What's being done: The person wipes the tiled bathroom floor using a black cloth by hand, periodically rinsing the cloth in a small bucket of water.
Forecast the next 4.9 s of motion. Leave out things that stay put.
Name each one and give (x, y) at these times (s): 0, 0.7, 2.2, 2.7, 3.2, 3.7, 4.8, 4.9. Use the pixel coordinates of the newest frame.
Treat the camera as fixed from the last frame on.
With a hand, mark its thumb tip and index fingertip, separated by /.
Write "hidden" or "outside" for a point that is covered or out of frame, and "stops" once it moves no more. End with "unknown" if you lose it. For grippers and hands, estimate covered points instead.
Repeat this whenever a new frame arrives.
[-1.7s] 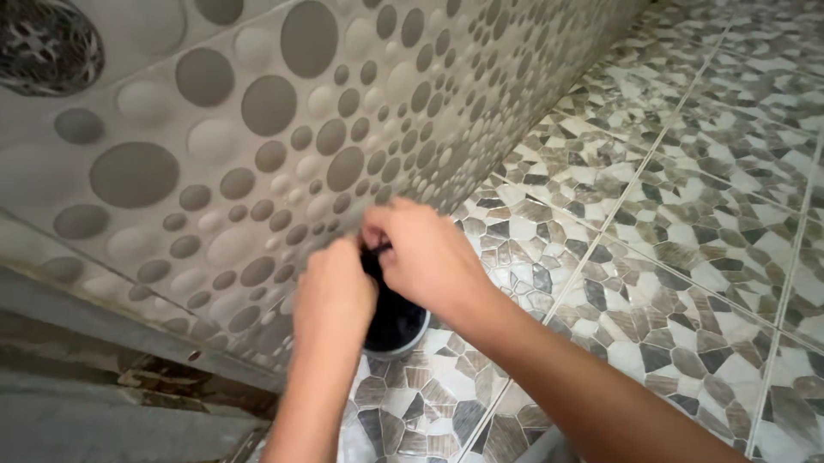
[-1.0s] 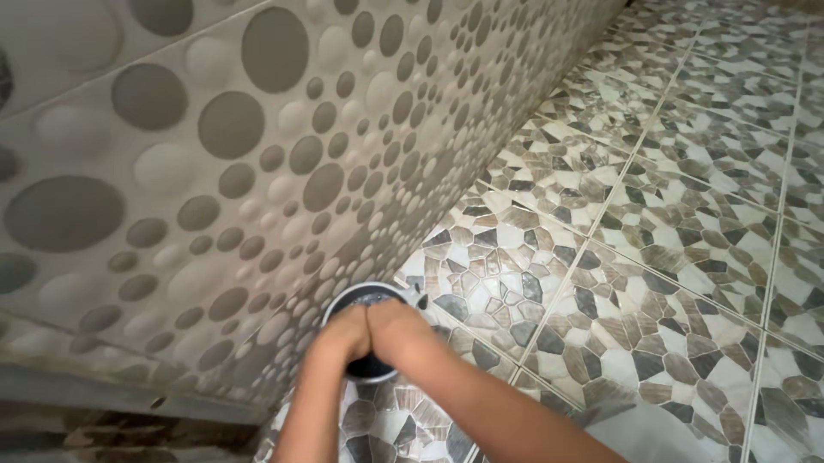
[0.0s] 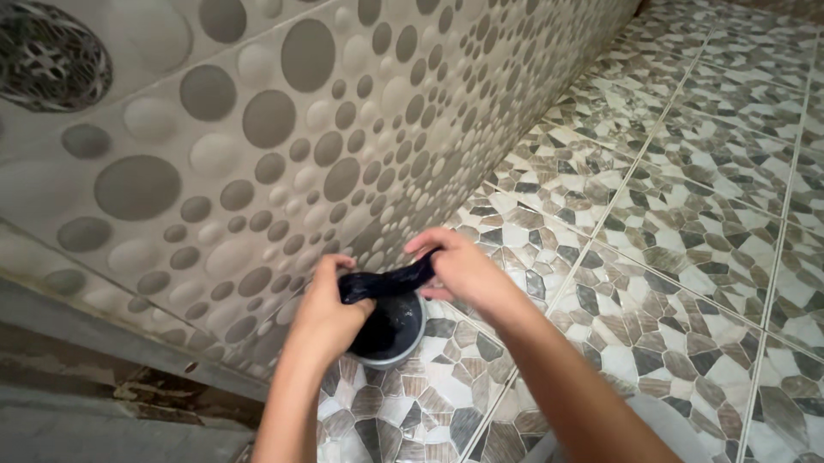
black cloth: (386, 282) (374, 305) (373, 299) (382, 311) (388, 328) (385, 317) (753, 319) (801, 337)
left hand: (370, 300)/(349, 265) (352, 287)/(376, 293) (418, 361)/(415, 364) (404, 379)/(399, 376) (399, 382)/(391, 379) (418, 387)/(412, 384) (626, 249)/(637, 285) (640, 243)/(658, 271)
right hand: (429, 263)/(405, 249) (370, 267)/(386, 278) (343, 277)/(351, 287) (333, 309)/(348, 308) (328, 317)/(329, 297) (363, 279)/(375, 291) outside outside

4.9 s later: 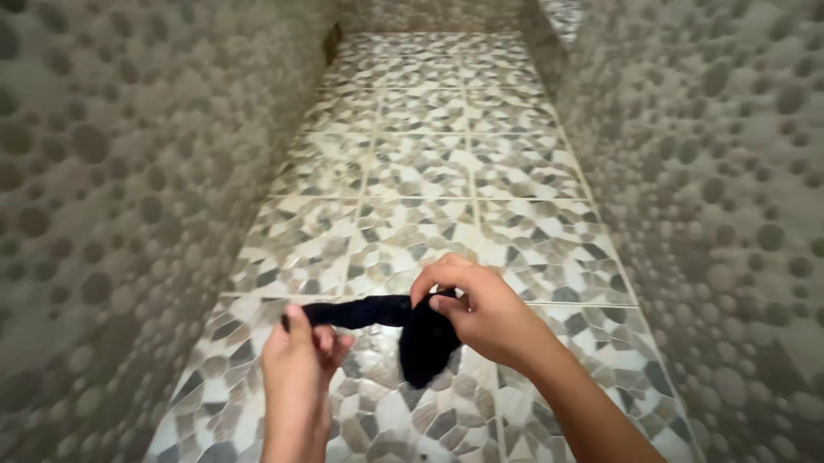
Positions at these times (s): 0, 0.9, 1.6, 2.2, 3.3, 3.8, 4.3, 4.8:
black cloth: (409, 327) (497, 270) (497, 319) (499, 333) (494, 310) (508, 295) (554, 332) (516, 301)
left hand: (289, 307)/(316, 321) (440, 287)/(443, 247) (497, 331)/(488, 317) (495, 364)/(479, 327) (506, 326)/(490, 302) (517, 297)/(502, 276) (554, 347)/(537, 313) (527, 325)/(507, 303)
right hand: (432, 310)/(419, 303) (577, 266)/(565, 244) (505, 330)/(508, 299) (520, 331)/(533, 308) (514, 324)/(522, 297) (517, 300)/(531, 266) (574, 326)/(606, 314) (529, 295)/(536, 268)

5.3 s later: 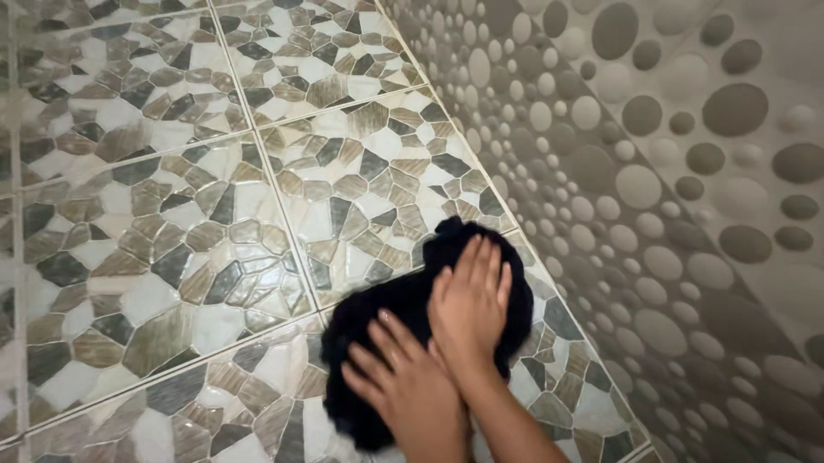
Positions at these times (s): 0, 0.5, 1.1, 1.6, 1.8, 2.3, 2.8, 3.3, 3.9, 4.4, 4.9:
black cloth: (415, 322) (356, 304) (399, 287) (456, 307) (462, 294) (458, 280) (456, 266) (458, 254) (449, 229) (438, 184) (426, 170)
left hand: (430, 340)/(379, 311) (358, 344)/(310, 320) (385, 291)/(348, 260) (454, 343)/(437, 300) (471, 308)/(443, 264) (460, 294)/(436, 257) (459, 298)/(437, 260) (458, 297)/(438, 257) (440, 221)/(417, 188) (431, 181)/(408, 166) (409, 164)/(392, 135)
right hand: (448, 269)/(480, 238) (344, 285)/(347, 240) (405, 237)/(414, 204) (464, 291)/(508, 256) (470, 245)/(489, 203) (473, 229)/(505, 201) (478, 213)/(503, 177) (490, 211)/(505, 181) (475, 185)/(484, 156) (468, 149)/(461, 119) (425, 144)/(435, 106)

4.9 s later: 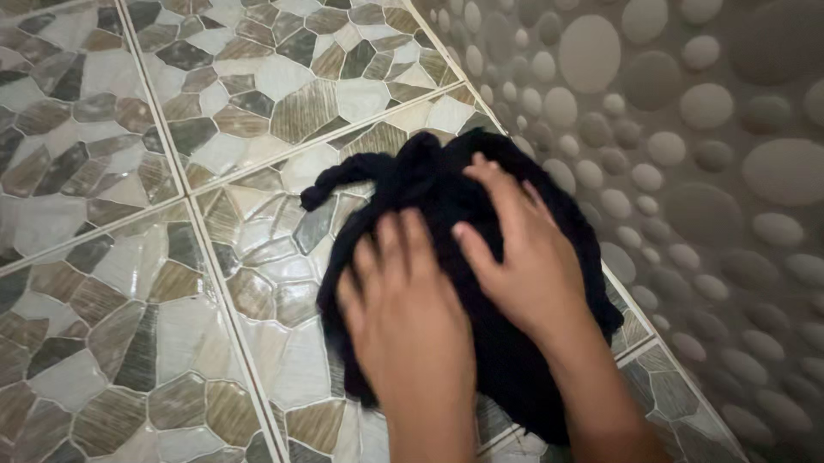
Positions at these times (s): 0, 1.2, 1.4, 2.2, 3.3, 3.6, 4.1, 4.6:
black cloth: (466, 277) (484, 289) (474, 312) (487, 275) (492, 276) (463, 199) (481, 280) (485, 283)
left hand: (433, 264)/(396, 215) (440, 269)/(409, 227) (455, 341)/(432, 282) (454, 257)/(407, 218) (529, 332)/(476, 281) (443, 208)/(418, 201) (463, 339)/(427, 291) (496, 339)/(469, 282)
right hand: (458, 225)/(473, 161) (464, 257)/(465, 220) (472, 252)/(503, 242) (479, 233)/(489, 176) (523, 207)/(529, 217) (508, 209)/(518, 191) (543, 227)/(526, 220) (530, 247)/(509, 239)

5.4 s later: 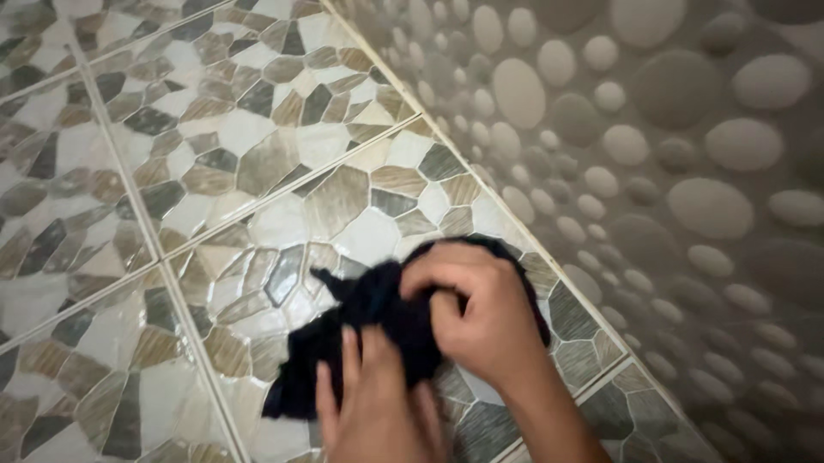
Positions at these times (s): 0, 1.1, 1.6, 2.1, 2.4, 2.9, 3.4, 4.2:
black cloth: (406, 324) (324, 304) (346, 321) (436, 311) (390, 296) (406, 252) (375, 337) (266, 414)
left hand: (424, 391)/(378, 320) (344, 333)/(258, 271) (376, 360)/(302, 296) (486, 367)/(430, 295) (430, 313)/(366, 288) (419, 273)/(391, 244) (412, 371)/(376, 327) (316, 418)/(260, 412)
right hand: (444, 297)/(416, 286) (383, 327)/(333, 293) (380, 310)/(356, 277) (506, 259)/(480, 257) (413, 289)/(391, 271) (429, 249)/(419, 214) (385, 295)/(402, 303) (298, 452)/(243, 443)

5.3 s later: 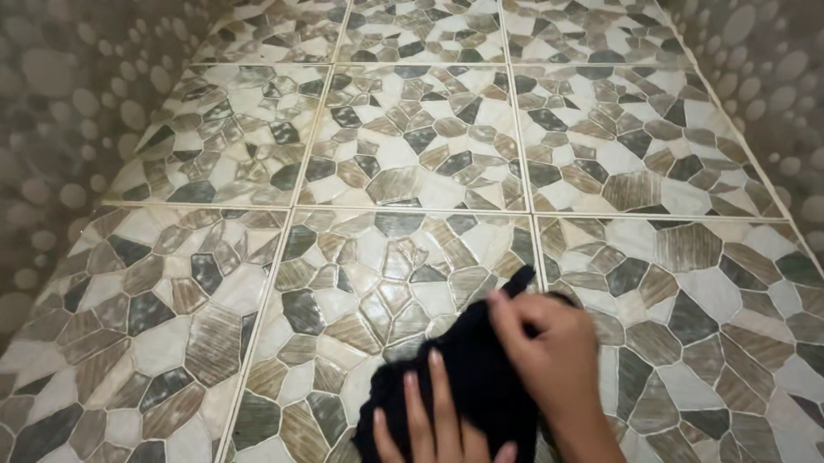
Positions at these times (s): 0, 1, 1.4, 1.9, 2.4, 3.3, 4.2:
black cloth: (470, 379) (453, 290) (448, 362) (436, 342) (423, 328) (420, 313) (401, 352)
left hand: (492, 421)/(451, 382) (462, 310)/(414, 275) (503, 417)/(437, 362) (435, 414)/(425, 361) (424, 354)/(419, 325) (410, 332)/(400, 307) (382, 366)/(380, 332)
right hand: (496, 302)/(506, 321) (474, 319)/(468, 278) (475, 324)/(477, 320) (466, 376)/(487, 346) (467, 328)/(483, 309) (452, 323)/(477, 319) (409, 357)/(424, 327)

